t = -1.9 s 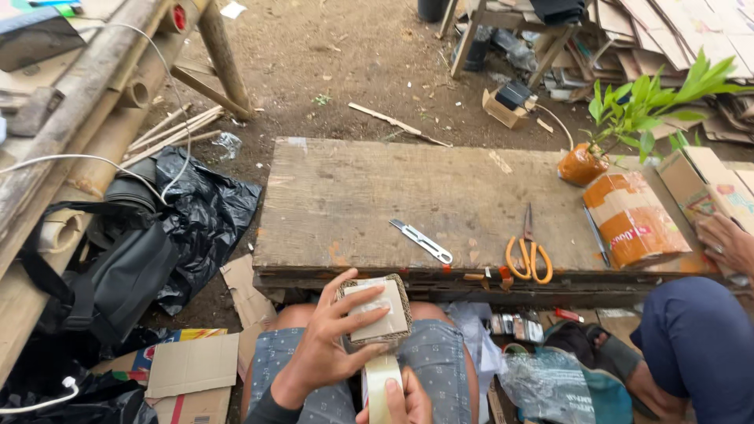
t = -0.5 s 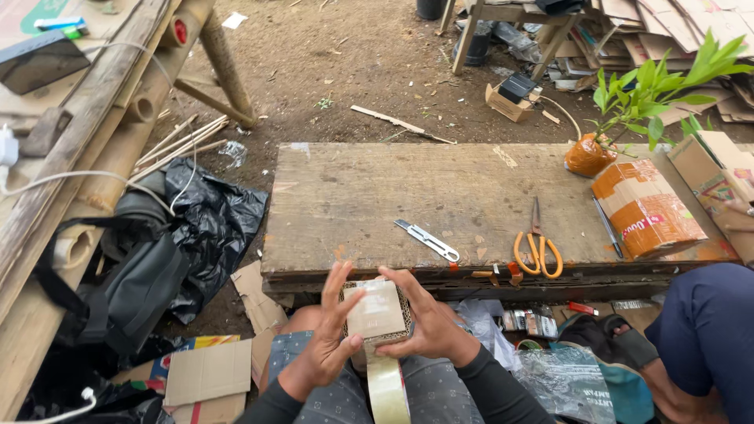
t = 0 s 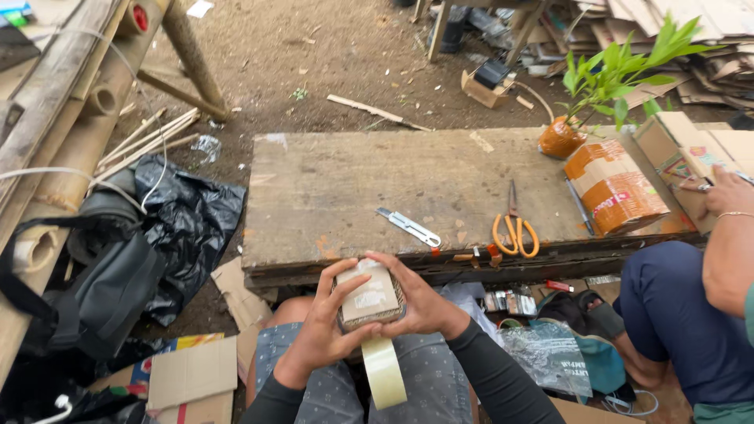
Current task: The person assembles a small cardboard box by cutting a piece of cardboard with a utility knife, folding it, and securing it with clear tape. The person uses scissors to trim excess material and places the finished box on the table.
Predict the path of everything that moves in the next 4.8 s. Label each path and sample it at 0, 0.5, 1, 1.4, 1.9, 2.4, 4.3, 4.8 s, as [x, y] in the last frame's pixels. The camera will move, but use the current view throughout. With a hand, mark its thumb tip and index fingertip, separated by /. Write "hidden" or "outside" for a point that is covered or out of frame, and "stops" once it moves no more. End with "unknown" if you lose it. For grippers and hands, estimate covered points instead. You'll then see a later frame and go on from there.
small cardboard box: [369, 296] [359, 289] [350, 302] [350, 302] [350, 302] [350, 302] [350, 302] [340, 334]
roll of clear tape: [383, 373] [383, 373] [373, 363] [376, 360] [377, 382] [372, 381] hidden [270, 417]
silver utility knife: [410, 227] [403, 220] [445, 246] [409, 324] hidden hidden [433, 215] [433, 215]
left hand: [377, 331]/[368, 279] [365, 320]/[307, 261] [370, 358]/[366, 345] [404, 382]/[369, 342] [403, 400]/[375, 346] [398, 395]/[371, 347] unknown
right hand: [375, 331]/[367, 254] [398, 227]/[406, 199] [440, 258]/[439, 249] [429, 331]/[415, 316] [420, 352]/[404, 331] [410, 342]/[404, 327] [337, 334]/[309, 272] [325, 339]/[336, 279]

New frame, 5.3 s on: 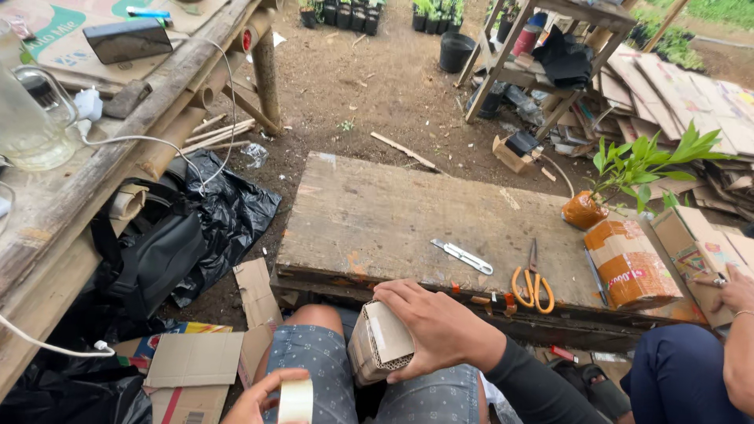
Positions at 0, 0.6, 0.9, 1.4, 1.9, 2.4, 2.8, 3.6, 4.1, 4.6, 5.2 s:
small cardboard box: [381, 342] [389, 330] [389, 330] [389, 330] [380, 345] [395, 348] [400, 347] [406, 356] [388, 331] [384, 322] [375, 318]
roll of clear tape: [295, 402] [373, 391] [415, 409] [411, 362] [417, 383] [422, 414] [413, 421] [416, 421] [403, 406] [399, 398] [408, 386]
left hand: [302, 417]/[310, 368] [372, 338]/[379, 315] [376, 275]/[380, 263] [367, 286]/[381, 296] [369, 361]/[396, 303] [373, 388]/[421, 330] [374, 390]/[425, 314] [390, 389]/[428, 362] [406, 367]/[424, 335] [389, 372]/[413, 349] [366, 381]/[398, 350]
right hand: [394, 381]/[377, 300] [389, 421]/[394, 413] [419, 419]/[414, 412] [413, 369]/[405, 355] [429, 399]/[423, 384] [438, 422]/outside outside outside [419, 414]/[410, 423] [410, 402]/[399, 409] [401, 357]/[393, 277]

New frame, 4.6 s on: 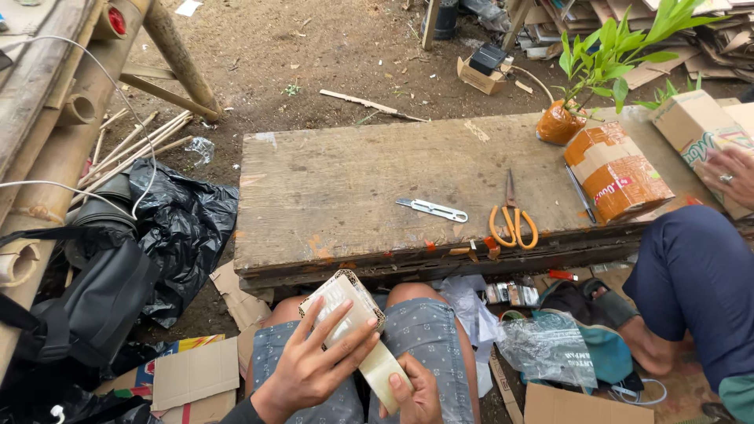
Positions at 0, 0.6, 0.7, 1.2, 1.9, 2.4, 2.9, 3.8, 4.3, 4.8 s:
small cardboard box: [343, 310] [334, 307] [328, 303] [349, 302] [345, 304] [354, 306] [354, 306] [354, 306] [347, 315] [344, 307]
roll of clear tape: [384, 375] [376, 374] [376, 374] [387, 364] [355, 389] [363, 371] [375, 387] [369, 398] [373, 420] [262, 377]
silver utility knife: [432, 210] [432, 210] [432, 210] [432, 210] [432, 210] [420, 203] [447, 260] [380, 356] [368, 348] [375, 332]
left hand: [356, 363]/[375, 334] [336, 375]/[361, 337] [350, 360]/[354, 321] [382, 323]/[358, 298] [351, 350]/[328, 266] [373, 364]/[343, 334] [383, 402]/[374, 361] [388, 423]/[372, 361] outside/[373, 389] [281, 381]/[260, 334]
right hand: [396, 376]/[389, 383] [361, 347]/[344, 258] [362, 340]/[349, 259] [392, 363]/[385, 357] [349, 353]/[340, 261] [411, 213]/[420, 184] [441, 266]/[434, 249] [369, 365]/[377, 315] [353, 355]/[353, 309] [359, 352]/[387, 290]

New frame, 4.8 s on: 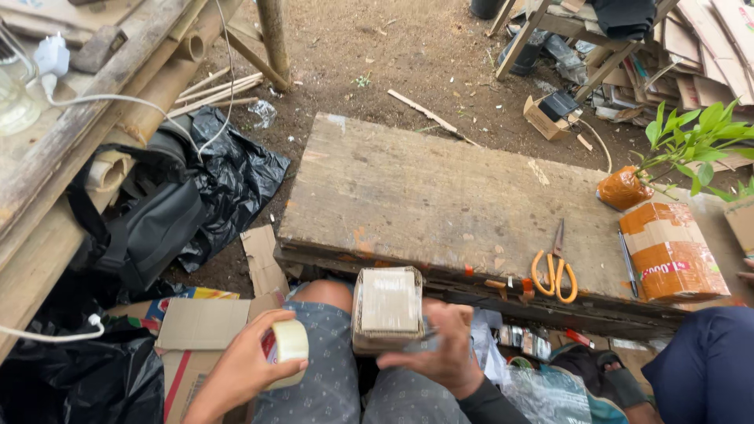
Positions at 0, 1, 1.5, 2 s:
small cardboard box: [388, 309] [379, 273] hidden hidden
roll of clear tape: [285, 351] [343, 205] [313, 216] [313, 216]
silver utility knife: [422, 344] [468, 231] stops
left hand: [304, 361]/[293, 309] [365, 216]/[349, 150] outside outside
right hand: [388, 357]/[436, 305] [387, 240]/[393, 229] unknown

